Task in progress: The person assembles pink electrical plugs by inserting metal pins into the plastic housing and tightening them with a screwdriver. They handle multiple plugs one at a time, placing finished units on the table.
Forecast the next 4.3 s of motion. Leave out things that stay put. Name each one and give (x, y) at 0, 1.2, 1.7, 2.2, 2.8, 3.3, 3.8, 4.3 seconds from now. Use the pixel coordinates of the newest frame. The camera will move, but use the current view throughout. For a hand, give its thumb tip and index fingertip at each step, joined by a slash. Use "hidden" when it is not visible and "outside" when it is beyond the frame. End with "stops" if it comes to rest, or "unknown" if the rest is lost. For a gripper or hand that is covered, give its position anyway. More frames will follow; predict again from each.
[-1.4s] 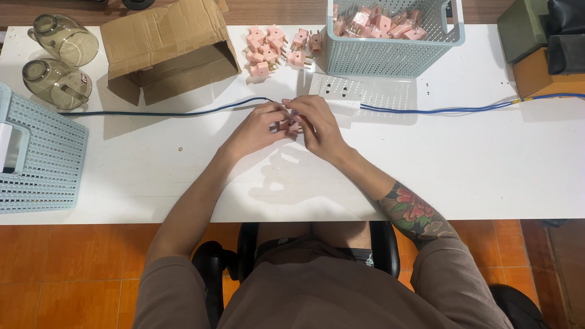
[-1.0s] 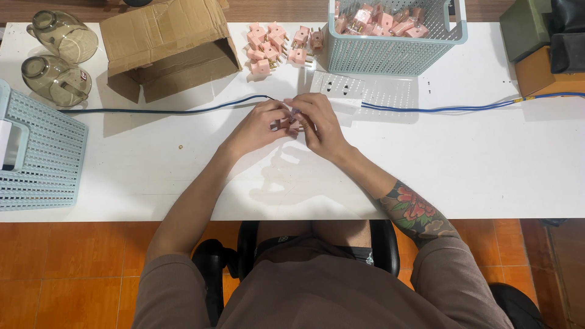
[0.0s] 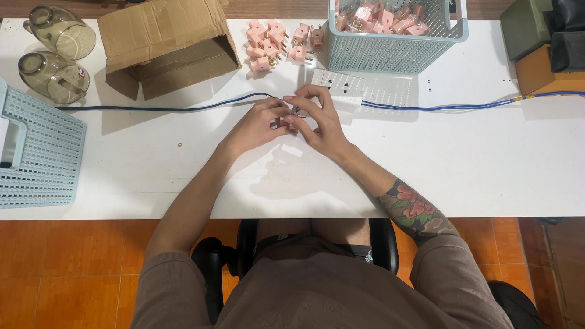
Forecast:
pink electrical plug: (290, 123) (289, 122) (288, 116) (283, 108) (280, 104) (279, 103) (277, 99) (274, 97)
small clear-handled screwdriver: (296, 111) (296, 110) (321, 91) (345, 88) (326, 124) (320, 126) (328, 126) (328, 126)
left hand: (294, 129)/(293, 121) (294, 130)/(293, 113) (290, 116)/(289, 112) (278, 104)/(286, 103) (275, 96)/(285, 95) (275, 94)/(284, 92) (269, 90)/(281, 88) (265, 89)/(279, 89)
right hand: (291, 115)/(287, 95) (294, 112)/(289, 91) (327, 92)/(328, 69) (334, 86)/(337, 65) (299, 127)/(296, 122) (295, 127)/(294, 122) (303, 133)/(294, 129) (306, 130)/(292, 124)

